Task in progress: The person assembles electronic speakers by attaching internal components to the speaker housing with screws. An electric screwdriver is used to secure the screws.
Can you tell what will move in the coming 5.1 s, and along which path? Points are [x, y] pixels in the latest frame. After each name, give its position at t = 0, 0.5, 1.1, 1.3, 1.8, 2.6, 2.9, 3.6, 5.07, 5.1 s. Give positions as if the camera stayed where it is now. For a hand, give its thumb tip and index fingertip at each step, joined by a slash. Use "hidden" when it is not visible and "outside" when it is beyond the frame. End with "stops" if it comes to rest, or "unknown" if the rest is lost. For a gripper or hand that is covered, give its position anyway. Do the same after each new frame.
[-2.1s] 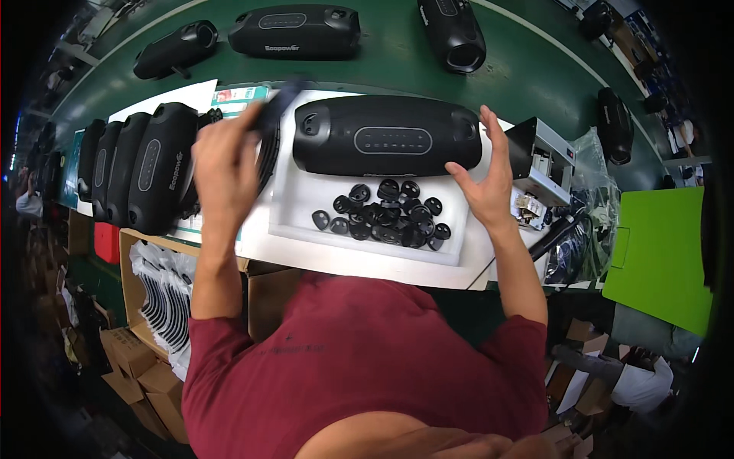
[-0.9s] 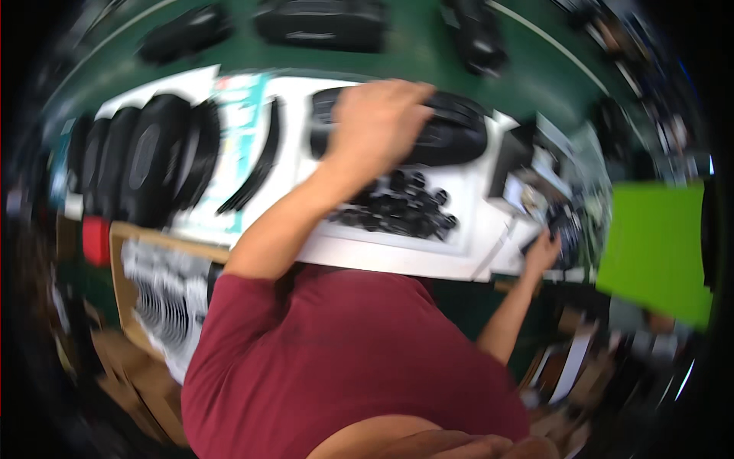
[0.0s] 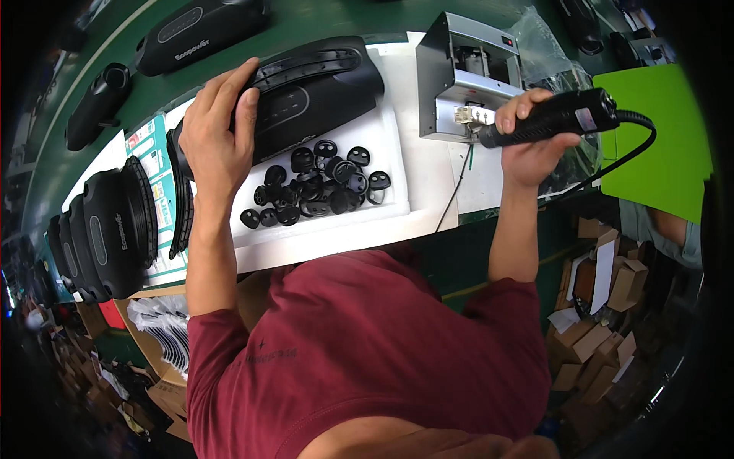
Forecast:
black portable speaker: [281, 103] [265, 110] [268, 107] [276, 108] [276, 108] [257, 109] [266, 111] [270, 111] [253, 122] [255, 122]
black corded electric screwdriver: [548, 118] outside outside [570, 75] [543, 118] outside outside [540, 117] [264, 12] [450, 18]
curved black handle strip: [281, 72] [267, 86] [271, 82] [273, 79] [276, 79] [263, 90] [273, 88] [267, 82] [250, 104] [252, 104]
left hand: [254, 87]/[254, 65] [268, 94]/[261, 67] [274, 93]/[267, 65] [266, 96]/[263, 68] [260, 95]/[259, 69] [271, 100]/[264, 71] [278, 101]/[272, 70] [276, 148]/[233, 99] [305, 161]/[263, 108] [304, 161]/[261, 107]
right hand: [583, 157]/[532, 92] [595, 67]/outside [498, 3]/outside [641, 164]/[572, 14] [587, 154]/[529, 86] [573, 64]/outside [564, 72]/outside [591, 154]/[529, 91] [595, 31]/outside unknown

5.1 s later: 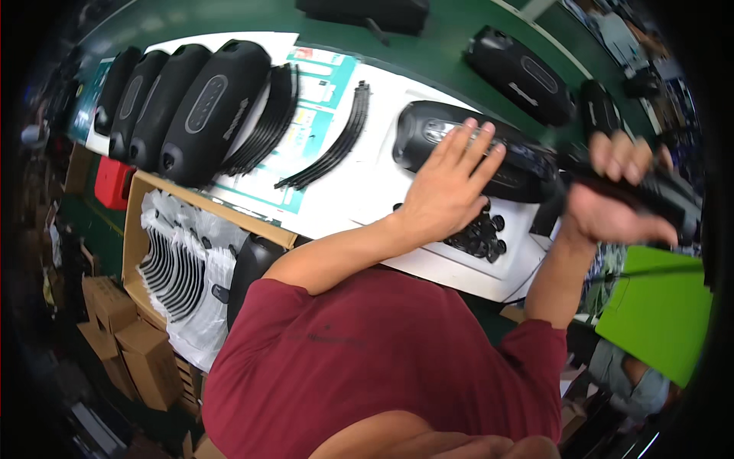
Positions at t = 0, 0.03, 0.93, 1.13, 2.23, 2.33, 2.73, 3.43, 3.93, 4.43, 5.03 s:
black portable speaker: [478, 151] [484, 154] [494, 156] [493, 155] [451, 136] [450, 136] [455, 150] [475, 156] [452, 11] outside [419, 37]
black portable speaker: [522, 75] [522, 75] [522, 75] [522, 75] [522, 75] [522, 75] [522, 75] [522, 75] [522, 75] [522, 75] [587, 123]
black corded electric screwdriver: [625, 184] [637, 220] [614, 264] [628, 260] [460, 73] [458, 71] [475, 62] [628, 176] [562, 283] [562, 275] [562, 275]
curved black handle strip: [487, 139] [490, 141] [507, 137] [492, 138] hidden hidden hidden [490, 138] [391, 9] outside outside
left hand: [486, 205]/[505, 155] [487, 205]/[506, 155] [478, 179]/[498, 129] [484, 192]/[501, 138] [488, 191]/[490, 166] [490, 194]/[493, 163] [488, 201]/[494, 163] [490, 182]/[507, 138] outside outside [566, 86]/[550, 82]
right hand: [667, 259]/[651, 143] [671, 292]/[678, 193] [625, 294]/[612, 245] [646, 317]/[648, 243] [600, 154]/[471, 53] [596, 145]/[465, 56] [563, 91]/[425, 40] [678, 244]/[655, 131] [568, 276]/[577, 275] [637, 228]/[643, 221] [621, 138]/[617, 141]

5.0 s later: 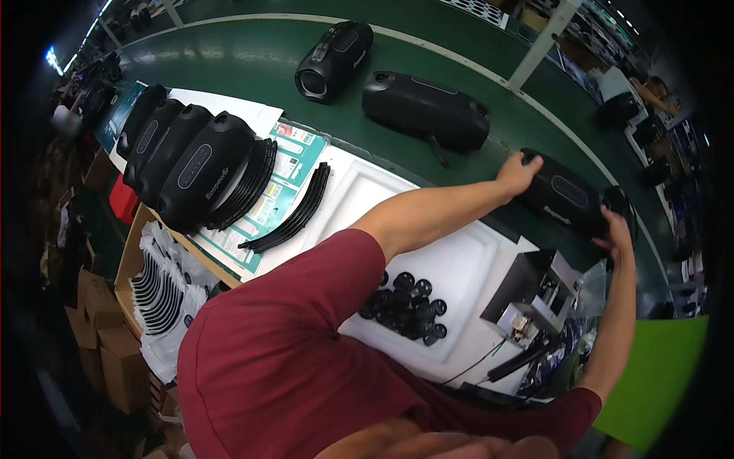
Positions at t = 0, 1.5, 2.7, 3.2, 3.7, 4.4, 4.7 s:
black portable speaker: [562, 195] [417, 220] [427, 224] [424, 223] [425, 222] [418, 227] [424, 228]
curved black handle strip: hidden [293, 218] [293, 218] [293, 218] [305, 207] [394, 222] [435, 213]
small round black plastic cap: hidden [333, 266] [381, 189] [386, 188] [381, 188] hidden hidden
small round black plastic cap: hidden [422, 282] [495, 251] [501, 243] hidden hidden hidden
left hand: [538, 157]/[524, 155] [329, 271]/[344, 254] [368, 187]/[379, 178] [363, 190]/[368, 172] [290, 217]/[286, 198] [396, 224]/[422, 205] [428, 211]/[438, 193]
right hand: [603, 206]/[601, 210] [426, 281]/[431, 272] [460, 254]/[517, 240] [496, 239]/[519, 220] [483, 258]/[505, 232] [467, 272]/[521, 240] [451, 267]/[492, 234]

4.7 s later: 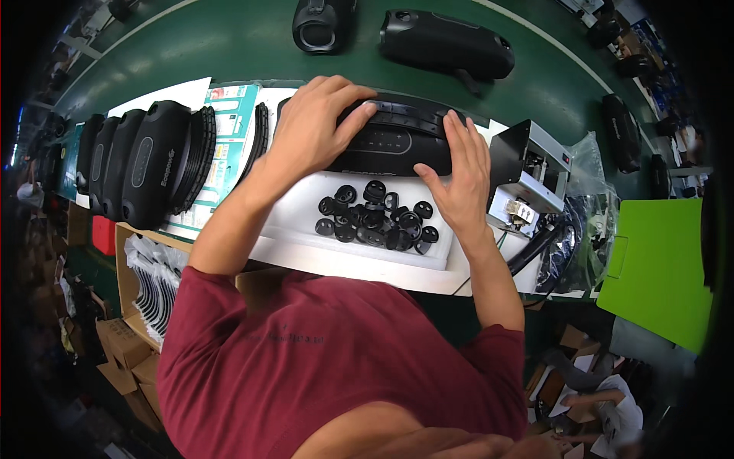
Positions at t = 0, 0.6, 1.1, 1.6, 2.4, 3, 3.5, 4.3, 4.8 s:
black corded electric screwdriver: [536, 246] [529, 253] [566, 286] [576, 235] [548, 109] [554, 112] [577, 232] [553, 127] [545, 105]
curved black handle strip: [378, 111] [378, 111] [404, 113] [400, 108] [382, 112] [394, 109] [401, 112] [383, 114] [387, 114]
left hand: [370, 111]/[375, 91] [369, 119]/[370, 92] [359, 111]/[366, 88] [354, 111]/[363, 87] [369, 123]/[371, 92] [366, 119]/[374, 91] [361, 113]/[371, 89] [369, 123]/[373, 94] [370, 124]/[376, 97]
right hand: [420, 166]/[452, 118] [540, 239]/[556, 247] [592, 325]/[602, 265] [606, 282]/[587, 209] [625, 176]/[563, 64] [605, 149]/[543, 73] [598, 266]/[573, 201] [617, 193]/[547, 85] [599, 148]/[517, 78]

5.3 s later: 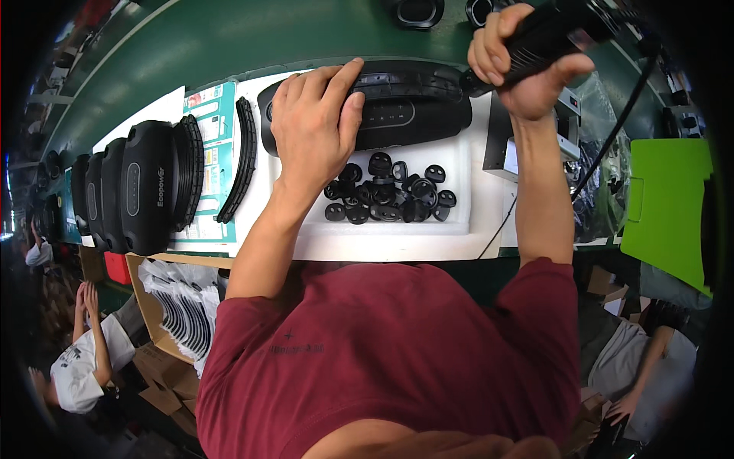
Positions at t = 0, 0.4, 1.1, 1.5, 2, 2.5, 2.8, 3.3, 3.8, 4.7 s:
black portable speaker: [365, 107] [380, 123] [392, 116] [299, 122] [275, 122] [275, 128] [293, 127] [292, 129] [291, 131] [278, 132]
black corded electric screwdriver: [539, 42] [636, 179] [596, 176] [593, 173] [189, 71] [178, 71] [517, 79] [596, 176] [314, 89] [185, 75]
curved black handle strip: [373, 80] [386, 89] [393, 83] [309, 98] [307, 100] [305, 103] [304, 105] [302, 106] [301, 108] hidden
left hand: [356, 91]/[358, 62] [356, 99]/[346, 57] [363, 135]/[352, 81] [383, 147]/[367, 85] [380, 145]/[364, 101] [380, 146]/[367, 105] [382, 148]/[371, 90] unknown
right hand: [600, 76]/[505, 34] [659, 237]/[637, 120] [626, 210]/[590, 143] [666, 245]/[628, 142] [396, 18]/[213, 14] [255, 4]/[197, 62] [681, 200]/outside [629, 213]/[593, 149] [679, 218]/outside outside/[215, 34]

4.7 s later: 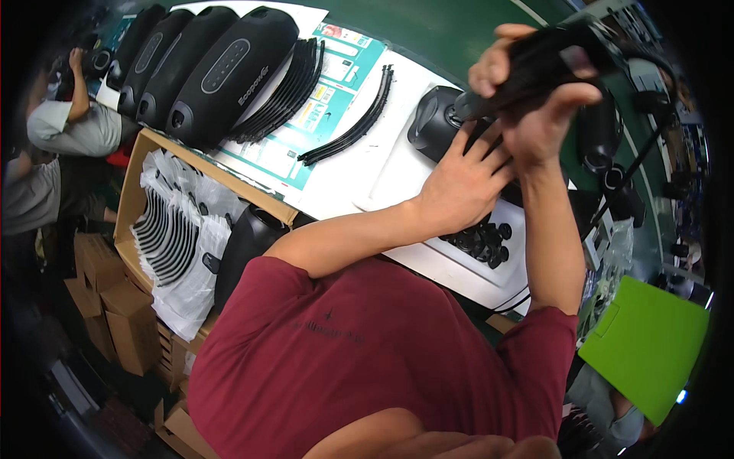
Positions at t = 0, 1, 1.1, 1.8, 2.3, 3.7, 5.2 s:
black portable speaker: [482, 143] [519, 30] [545, 50] [544, 58] stops
black portable speaker: hidden hidden hidden hidden [675, 165] [499, 158] [487, 151]
black corded electric screwdriver: [533, 69] [562, 289] stops
curved black handle strip: hidden [522, 7] [549, 32] [539, 42] hidden hidden hidden
curved black handle strip: hidden hidden hidden [346, 124] [346, 124] [346, 124] [367, 106]
small round black plastic cap: hidden hidden hidden hidden hidden [415, 141] [446, 110]
left hand: [495, 192]/[515, 161] [500, 12]/outside [505, 28]/[505, 2] [449, 152]/[452, 140] [570, 148]/[550, 90] [425, 156]/[433, 141] [360, 116]/[353, 96]
right hand: [629, 133]/[519, 41] [630, 263]/[634, 262] [642, 250]/[643, 254] [668, 237]/[665, 235] [702, 229]/[701, 221] [546, 205]/[548, 193] [540, 219]/[570, 167]

